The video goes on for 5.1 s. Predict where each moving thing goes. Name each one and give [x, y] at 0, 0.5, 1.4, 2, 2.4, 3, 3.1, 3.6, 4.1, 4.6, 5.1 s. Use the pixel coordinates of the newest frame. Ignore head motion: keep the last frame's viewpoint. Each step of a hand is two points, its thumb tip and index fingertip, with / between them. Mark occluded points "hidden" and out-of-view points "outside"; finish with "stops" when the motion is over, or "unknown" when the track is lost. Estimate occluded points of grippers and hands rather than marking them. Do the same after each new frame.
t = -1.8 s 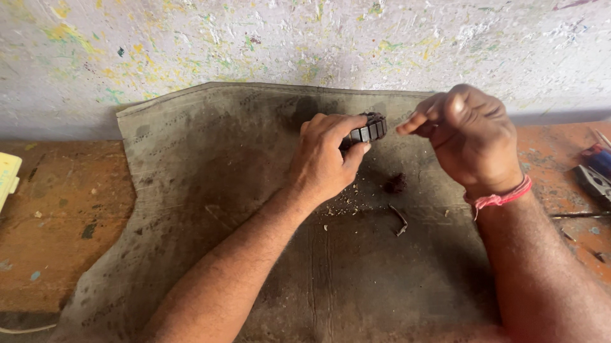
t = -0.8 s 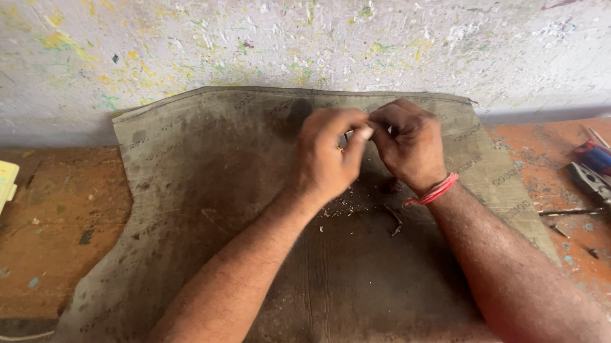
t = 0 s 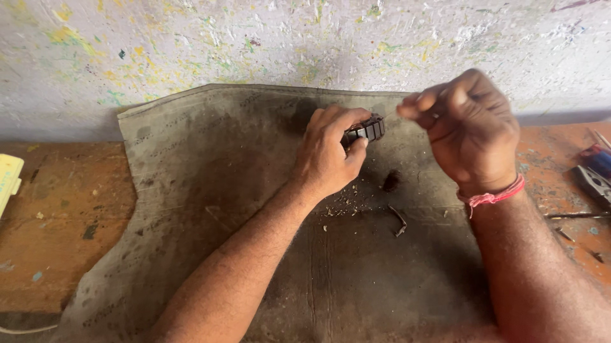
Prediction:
tangled bundle of copper wire: [390, 181] hidden hidden hidden [401, 181] [403, 172] [404, 172] [396, 173] [387, 175] stops
right hand: [455, 88]/[453, 102] [382, 180]/[382, 173] [372, 167]/[373, 161] [390, 184]/[402, 188] [424, 101]/[411, 95] [392, 144]/[396, 126] [396, 140]/[397, 113] [390, 173]/[391, 162] [433, 101]/[422, 100] [380, 160]/[388, 143] [392, 147]/[393, 149]

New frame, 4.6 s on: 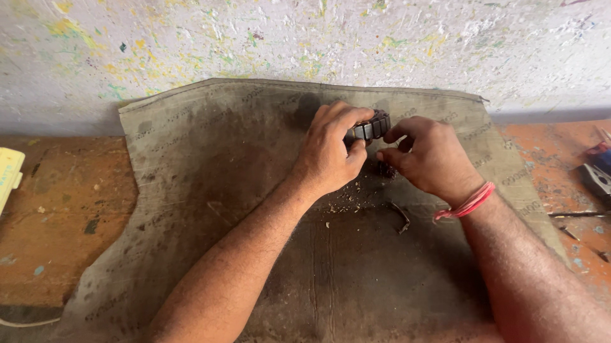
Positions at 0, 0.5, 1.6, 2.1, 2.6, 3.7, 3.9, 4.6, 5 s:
tangled bundle of copper wire: [386, 169] [385, 171] [387, 152] [395, 158] [394, 177] stops
right hand: [381, 156]/[390, 139] [394, 143]/[395, 145] [455, 84]/[445, 102] [418, 118]/[411, 128] [396, 129]/[402, 111] [384, 143]/[380, 144] [402, 109]/[394, 112] [393, 148]/[398, 138] [380, 138]/[385, 136]

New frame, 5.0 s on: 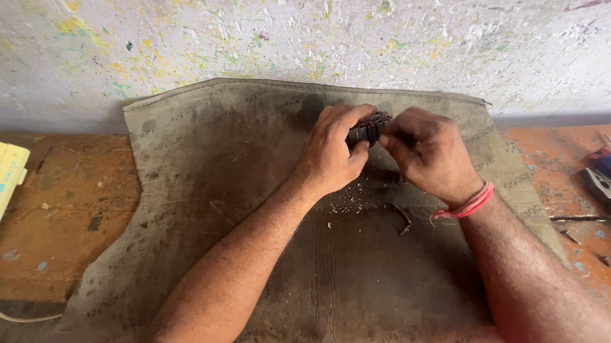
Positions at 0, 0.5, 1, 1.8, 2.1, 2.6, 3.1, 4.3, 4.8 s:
tangled bundle of copper wire: [395, 177] [399, 177] [400, 177] [388, 177] [387, 177] [389, 178] hidden [381, 179] [391, 174]
left hand: [361, 144]/[371, 108] [361, 142]/[372, 111] [363, 145]/[374, 113] [363, 145]/[370, 115] [362, 144]/[372, 109] [374, 145]/[373, 105] [388, 148]/[386, 146] [362, 147]/[361, 122] [362, 146]/[361, 120]
right hand: [385, 139]/[389, 137] [405, 142]/[428, 151] [418, 113]/[411, 97] [408, 134]/[404, 123] [397, 148]/[402, 118] [397, 151]/[403, 150] [406, 141]/[408, 136] [399, 172]/[407, 172] [395, 162]/[405, 150]

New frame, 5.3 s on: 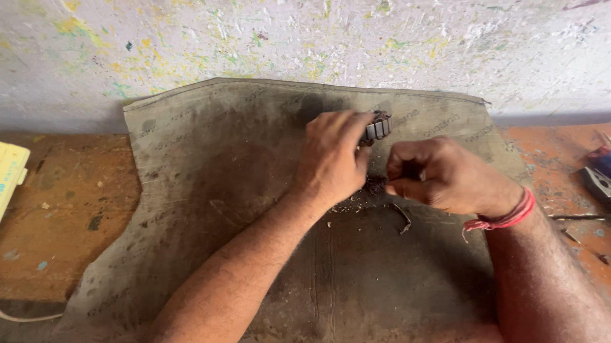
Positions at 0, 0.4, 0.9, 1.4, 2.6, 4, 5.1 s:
tangled bundle of copper wire: [377, 185] [382, 177] [389, 167] [396, 157] [410, 137] [398, 145] [403, 162]
left hand: [370, 150]/[370, 113] [395, 161]/[396, 121] [386, 207]/[380, 173] [407, 175]/[402, 142] [395, 152]/[394, 143] [400, 156]/[394, 142] [409, 169]/[403, 156]
right hand: [391, 190]/[401, 185] [413, 134]/[410, 127] [404, 162]/[406, 162] [411, 159]/[411, 151] [408, 146]/[396, 131] [397, 138]/[387, 147] [402, 170]/[389, 149]

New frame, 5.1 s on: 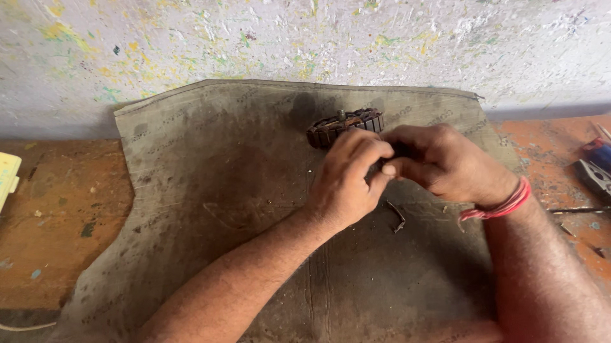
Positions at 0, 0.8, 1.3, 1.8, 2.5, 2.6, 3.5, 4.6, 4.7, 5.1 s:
tangled bundle of copper wire: [387, 160] [408, 175] [347, 191] [347, 191] [347, 191] [347, 191] [384, 169] [384, 180] stops
left hand: [394, 167]/[387, 155] [355, 148]/[354, 116] [354, 148]/[354, 117] [353, 147]/[355, 116] [349, 147]/[354, 117] [348, 146]/[355, 118] [346, 145]/[353, 116] [359, 150]/[367, 110] [366, 157]/[381, 121] [357, 104]/[362, 99]
right hand: [386, 168]/[373, 147] [398, 196]/[391, 173] [384, 146]/[391, 141] [373, 149]/[372, 154] [389, 131]/[378, 128] [391, 127]/[378, 123] [451, 142]/[435, 148] [380, 178]/[378, 189] [389, 152]/[381, 160] [401, 119]/[393, 125]

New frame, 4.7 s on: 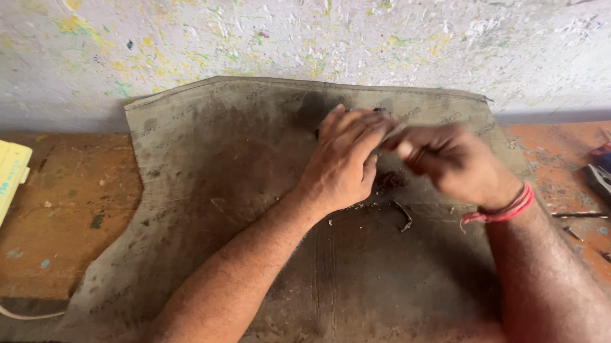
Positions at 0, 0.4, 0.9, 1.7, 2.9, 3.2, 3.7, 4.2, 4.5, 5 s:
tangled bundle of copper wire: [390, 181] [390, 181] [390, 181] [390, 181] [390, 181] [390, 181] [390, 183] [363, 203] stops
left hand: [374, 157]/[390, 121] [366, 104]/[372, 99] [407, 137]/[414, 128] [388, 112]/[396, 105] [384, 148]/[393, 122] [387, 124]/[380, 119] [381, 111]/[381, 108] [362, 124]/[372, 103] [371, 130]/[375, 104] [369, 130]/[377, 108]
right hand: [398, 152]/[390, 160] [411, 120]/[402, 125] [400, 127]/[401, 127] [381, 136]/[382, 117] [444, 117]/[436, 128] [469, 101]/[461, 125] [391, 176]/[399, 151] [403, 118]/[398, 105] [443, 91]/[433, 84] [392, 138]/[399, 138]

